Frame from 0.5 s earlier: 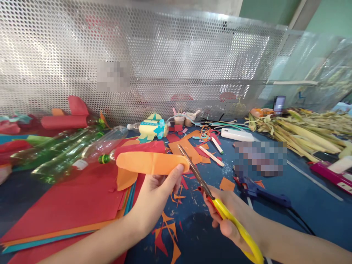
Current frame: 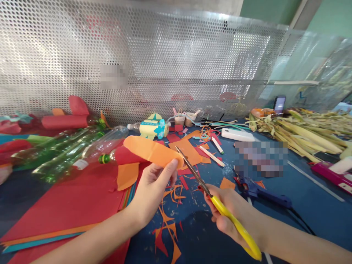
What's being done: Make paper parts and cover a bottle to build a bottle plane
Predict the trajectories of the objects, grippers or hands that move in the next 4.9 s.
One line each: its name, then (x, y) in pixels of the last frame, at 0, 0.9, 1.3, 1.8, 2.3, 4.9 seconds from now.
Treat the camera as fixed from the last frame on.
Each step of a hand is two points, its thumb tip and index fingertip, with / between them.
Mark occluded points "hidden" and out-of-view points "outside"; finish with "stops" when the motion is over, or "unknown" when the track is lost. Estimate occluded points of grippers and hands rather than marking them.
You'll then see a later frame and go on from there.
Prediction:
rounded orange paper strip: (153, 152) (156, 155) (156, 157) (158, 154) (157, 152) (153, 166)
left hand: (175, 161)/(172, 179) (185, 164)/(178, 187) (185, 165)/(178, 186) (182, 163)/(179, 182) (177, 162)/(176, 178) (183, 167)/(182, 183)
right hand: (215, 224)/(216, 212) (224, 229)/(206, 212) (221, 223)/(212, 214) (219, 221)/(217, 213) (213, 218)/(216, 212) unknown

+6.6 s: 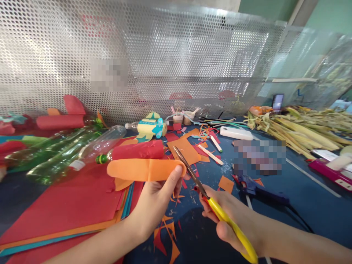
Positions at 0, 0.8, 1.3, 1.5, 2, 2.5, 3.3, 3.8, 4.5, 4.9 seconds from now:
scissors with yellow and red handles: hidden (211, 182) (212, 181) (213, 176) (212, 181) (214, 186) (214, 198) (214, 198) (211, 196) (210, 196)
rounded orange paper strip: (147, 170) (175, 167) (190, 181) (189, 177) (188, 213) (187, 177) (188, 183) (189, 184) (188, 182) (187, 181)
left hand: (179, 167)/(178, 187) (185, 188)/(199, 207) (189, 171)/(190, 169) (186, 172)/(184, 167) (202, 197)/(201, 201) (187, 165)/(182, 165) (184, 166)/(179, 173) (184, 168)/(181, 173) (185, 167)/(181, 171) (184, 165)/(183, 168)

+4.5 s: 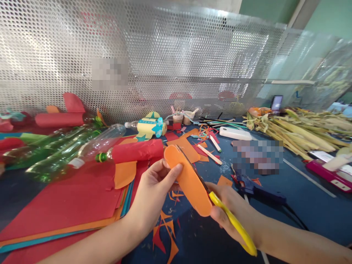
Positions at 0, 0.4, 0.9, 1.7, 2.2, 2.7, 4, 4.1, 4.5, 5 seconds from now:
scissors with yellow and red handles: (211, 194) (210, 194) (198, 169) stops
rounded orange paper strip: (188, 180) (187, 179) (182, 175) (185, 186) (191, 178) (194, 177) (194, 173) stops
left hand: (185, 166)/(181, 170) (184, 164)/(182, 167) (178, 159)/(180, 165) (186, 168)/(185, 181) (191, 178)/(192, 185) (195, 185)/(198, 191) (195, 189)/(198, 186) stops
right hand: (207, 212)/(203, 209) (206, 208)/(204, 208) (198, 182)/(195, 174) (201, 198)/(187, 189) (198, 185)/(201, 187) (199, 179)/(206, 182) (197, 184)/(197, 182) (197, 184)/(197, 182) (196, 186)/(195, 182) (199, 190)/(195, 181)

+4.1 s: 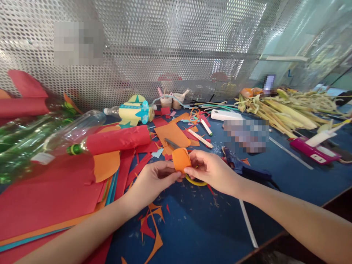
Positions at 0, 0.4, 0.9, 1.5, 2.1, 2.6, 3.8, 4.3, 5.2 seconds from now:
rounded orange paper strip: (181, 160) (182, 160) (181, 160) (179, 156) (178, 156) (178, 157) (179, 156) (179, 158) (185, 168)
left hand: (183, 176)/(185, 173) (184, 177)/(185, 172) (183, 176)/(185, 173) (182, 172)/(183, 166) (182, 170)/(182, 174) (182, 172)/(183, 176) (181, 171)/(180, 166) (180, 170)/(170, 155) (183, 173)/(179, 172)
right hand: (185, 171)/(185, 169) (184, 173)/(183, 169) (188, 176)/(183, 168) (189, 170)/(186, 158) (186, 170)/(183, 174) (186, 171)/(185, 175) (187, 171)/(187, 158) (187, 170)/(186, 161) (189, 171)/(185, 172)

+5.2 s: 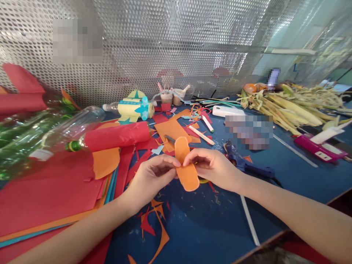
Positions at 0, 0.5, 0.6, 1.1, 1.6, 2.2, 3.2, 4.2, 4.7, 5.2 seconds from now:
rounded orange paper strip: (186, 165) (182, 157) (183, 157) (182, 157) (185, 160) (182, 158) (183, 162) (181, 152) (181, 157) (180, 157)
left hand: (183, 170)/(179, 169) (182, 166)/(178, 162) (181, 165)/(178, 163) (182, 166)/(176, 164) (183, 170)/(177, 164) (178, 172)/(178, 169) (175, 169)/(179, 167) (179, 168)/(176, 166) (179, 171)/(175, 165) (180, 166)/(167, 158)
right hand: (189, 169)/(186, 169) (187, 166)/(186, 163) (187, 167)/(186, 164) (188, 166)/(186, 162) (192, 165)/(186, 163) (190, 167)/(187, 167) (186, 170)/(186, 167) (188, 168)/(185, 165) (192, 164)/(189, 165) (188, 164)/(194, 157)

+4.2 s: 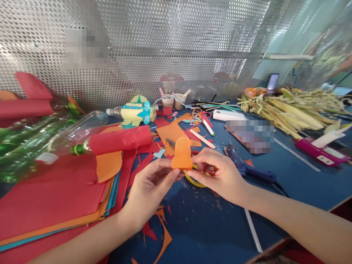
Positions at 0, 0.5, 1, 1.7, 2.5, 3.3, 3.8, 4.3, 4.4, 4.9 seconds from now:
scissors with yellow and red handles: (191, 157) (191, 157) (191, 157) (191, 157) (188, 156) (197, 149) (199, 150) (200, 147) (200, 138) (210, 139)
rounded orange paper strip: (182, 155) (183, 161) (181, 161) (179, 156) (158, 151) (153, 147) stops
angular orange paper sheet: (174, 136) (174, 136) (174, 136) (174, 136) (174, 136) (174, 136) (176, 133) (180, 126) (177, 117) (153, 108)
left hand: (180, 171)/(178, 169) (180, 174)/(176, 168) (181, 169)/(169, 161) (179, 169)/(168, 160) (157, 157)/(156, 150) (172, 160)/(175, 152) (164, 152)/(172, 156) (164, 130)/(166, 132) (161, 123)/(160, 128) (148, 118)/(146, 108)
right hand: (189, 172)/(187, 168) (194, 168)/(190, 169) (190, 167)/(195, 161) (186, 170)/(193, 165) (194, 167)/(193, 158) (200, 159)/(199, 143) (202, 159)/(202, 150) (201, 154)/(207, 157) (200, 152)/(206, 153) (212, 137)/(199, 156)

